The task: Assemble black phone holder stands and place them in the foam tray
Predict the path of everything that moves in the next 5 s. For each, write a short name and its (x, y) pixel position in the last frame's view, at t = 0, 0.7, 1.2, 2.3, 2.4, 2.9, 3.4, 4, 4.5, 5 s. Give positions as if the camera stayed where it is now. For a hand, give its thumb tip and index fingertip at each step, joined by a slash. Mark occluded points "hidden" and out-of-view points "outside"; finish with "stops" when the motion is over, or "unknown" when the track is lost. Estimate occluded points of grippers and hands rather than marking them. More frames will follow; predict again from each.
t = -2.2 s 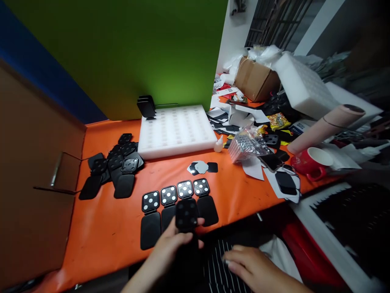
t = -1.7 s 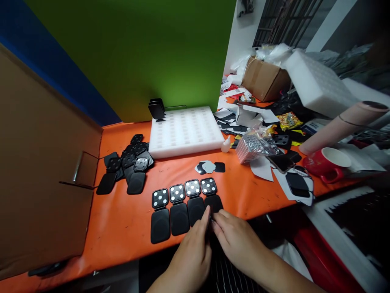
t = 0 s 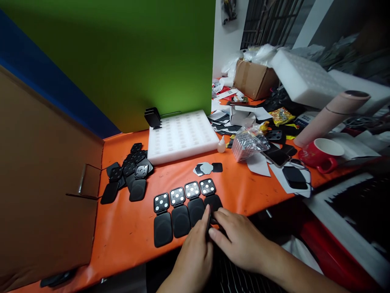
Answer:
black folding phone stand: (209, 221) (219, 231) (216, 238) (206, 253) (205, 255) (200, 243) (206, 237) (202, 203) (180, 206) (180, 206)
black folding phone stand: (140, 183) (140, 183) (140, 183) (140, 183) (140, 183) (140, 183) (140, 183) (140, 183) (139, 171) (155, 195)
silver stack of disc magnets: hidden hidden hidden (229, 244) (230, 244) (225, 246) (232, 216) (238, 195) (239, 190) (215, 197)
left hand: (208, 237)/(208, 208) (216, 239)/(210, 210) (212, 248)/(210, 214) (214, 256)/(223, 233) (214, 254)/(222, 232) (211, 242)/(217, 228) (227, 233)/(233, 221) (240, 231)/(235, 203) (154, 178)/(148, 170) (151, 187)/(153, 182)
right hand: (213, 227)/(214, 228) (213, 236)/(213, 239) (218, 221)/(217, 235) (220, 228)/(222, 243) (220, 227)/(223, 240) (221, 233)/(217, 239) (237, 221)/(237, 229) (231, 194)/(238, 199) (238, 192)/(239, 191) (213, 200)/(211, 195)

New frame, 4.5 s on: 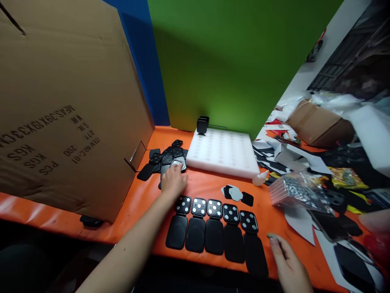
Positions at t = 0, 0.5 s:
black folding phone stand: (177, 166) (184, 194)
silver stack of disc magnets: (272, 238) (246, 231)
left hand: (190, 179)/(186, 168) (188, 187)/(189, 183)
right hand: (273, 241)/(270, 239) (245, 234)/(240, 227)

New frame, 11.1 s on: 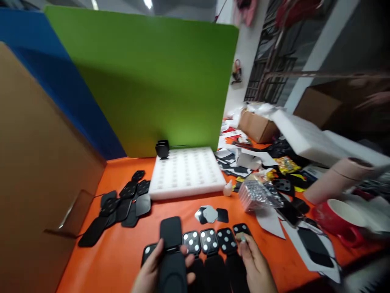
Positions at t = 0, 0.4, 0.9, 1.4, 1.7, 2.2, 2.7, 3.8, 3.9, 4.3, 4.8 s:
black folding phone stand: (172, 254) (186, 283) (191, 282) (200, 289) outside (198, 290) outside outside outside outside outside
silver stack of disc magnets: (243, 241) (213, 257) (202, 274) (208, 281) outside outside outside outside outside outside outside
left hand: (161, 244)/(173, 245) (184, 264)/(193, 257) (197, 281)/(197, 255) outside/(198, 267) outside/(200, 273) outside/(193, 268) outside/(199, 273) outside/(204, 281) outside/(208, 288) outside/(210, 292) outside/(205, 276)
right hand: (244, 243)/(239, 237) (216, 266)/(209, 258) (203, 279)/(198, 279) outside/(201, 285) outside outside outside (212, 291)/outside outside outside outside

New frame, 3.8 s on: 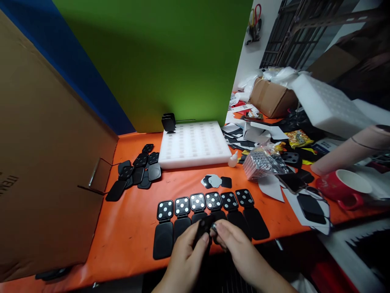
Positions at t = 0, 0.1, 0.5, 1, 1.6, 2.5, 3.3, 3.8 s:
black folding phone stand: (205, 230) (208, 233) (205, 234) (213, 232) (214, 232) (217, 237) (218, 239) (223, 254)
silver stack of disc magnets: (214, 230) (214, 230) (215, 233) (216, 231) (220, 229) (225, 237) hidden hidden
left hand: (206, 234)/(210, 220) (206, 241)/(214, 223) (210, 237)/(215, 227) (210, 233)/(212, 217) (216, 244)/(217, 219) (221, 255)/(216, 219) (211, 252)/(219, 229) (214, 268)/(230, 241)
right hand: (217, 225)/(212, 239) (215, 230)/(211, 245) (220, 226)/(215, 246) (222, 226)/(216, 241) (221, 230)/(221, 243) (216, 247)/(220, 245) (224, 228)/(225, 245) (227, 238)/(230, 253)

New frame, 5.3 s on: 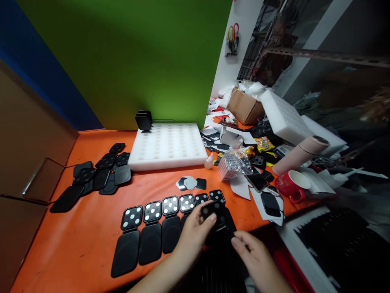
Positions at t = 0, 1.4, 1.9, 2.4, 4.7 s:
black folding phone stand: (220, 228) (235, 211) stops
black folding phone stand: (122, 171) (122, 171) (120, 166) (130, 214) (179, 235)
left hand: (214, 214)/(214, 203) (238, 244)/(239, 217) (126, 173)/(111, 163) (136, 212)/(141, 200) (178, 256)/(180, 225)
right hand: (234, 237)/(232, 242) (243, 239)/(240, 241) unknown

